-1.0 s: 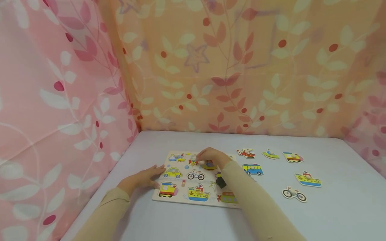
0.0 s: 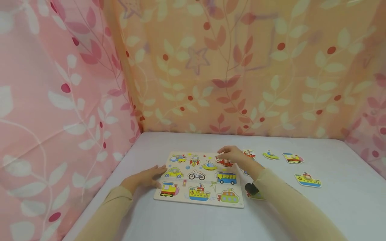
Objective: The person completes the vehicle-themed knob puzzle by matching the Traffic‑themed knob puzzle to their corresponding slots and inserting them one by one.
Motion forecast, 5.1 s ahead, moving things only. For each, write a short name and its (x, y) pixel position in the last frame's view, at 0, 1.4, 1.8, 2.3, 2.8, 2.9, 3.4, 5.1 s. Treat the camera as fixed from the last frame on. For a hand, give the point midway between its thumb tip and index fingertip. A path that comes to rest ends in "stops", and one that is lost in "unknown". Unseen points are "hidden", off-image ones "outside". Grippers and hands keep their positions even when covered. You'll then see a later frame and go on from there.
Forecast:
right hand: (217, 155) (263, 149) (277, 150) (279, 153) (274, 155) stops

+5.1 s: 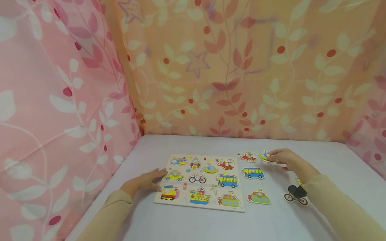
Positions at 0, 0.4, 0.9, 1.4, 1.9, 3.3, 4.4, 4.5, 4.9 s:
yellow-green UFO puzzle piece: hidden (258, 156) (251, 157) (243, 158) (232, 160) (212, 167) (209, 169) (209, 169) (206, 171)

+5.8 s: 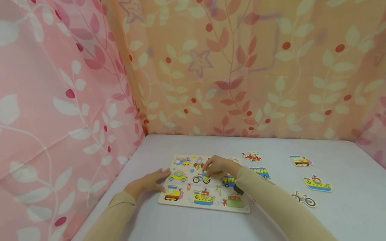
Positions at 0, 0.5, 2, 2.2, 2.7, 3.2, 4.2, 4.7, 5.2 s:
yellow-green UFO puzzle piece: (206, 176) (212, 171) (214, 169) stops
right hand: (204, 174) (211, 169) (233, 157) (243, 156) (255, 153) (255, 155) stops

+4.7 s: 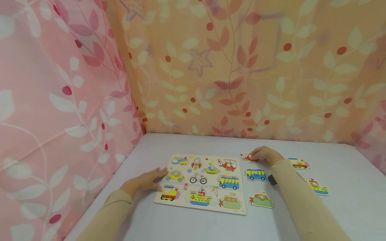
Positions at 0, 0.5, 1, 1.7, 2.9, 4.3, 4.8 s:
red helicopter puzzle piece: (250, 157) (250, 157) (252, 155) (245, 158) (229, 164) stops
right hand: (251, 158) (251, 157) (251, 155) (243, 157) (229, 162) (226, 165) (240, 160)

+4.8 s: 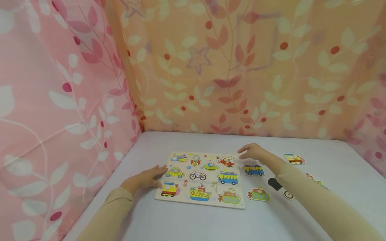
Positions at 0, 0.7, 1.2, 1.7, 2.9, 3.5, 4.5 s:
right hand: (239, 156) (267, 153) (284, 156) (301, 161) (317, 165) (316, 168) (311, 175)

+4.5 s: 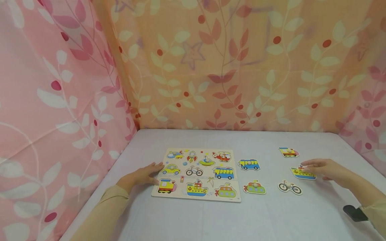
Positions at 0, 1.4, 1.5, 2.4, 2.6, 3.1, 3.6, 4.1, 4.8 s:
bicycle puzzle piece: (290, 187) (290, 187) (290, 187) (290, 187) (290, 187) (279, 177) (266, 169) (253, 167) (239, 166)
right hand: (304, 167) (297, 175) (295, 176) (287, 186) (287, 186) (277, 177) (263, 170) (250, 167) (236, 167)

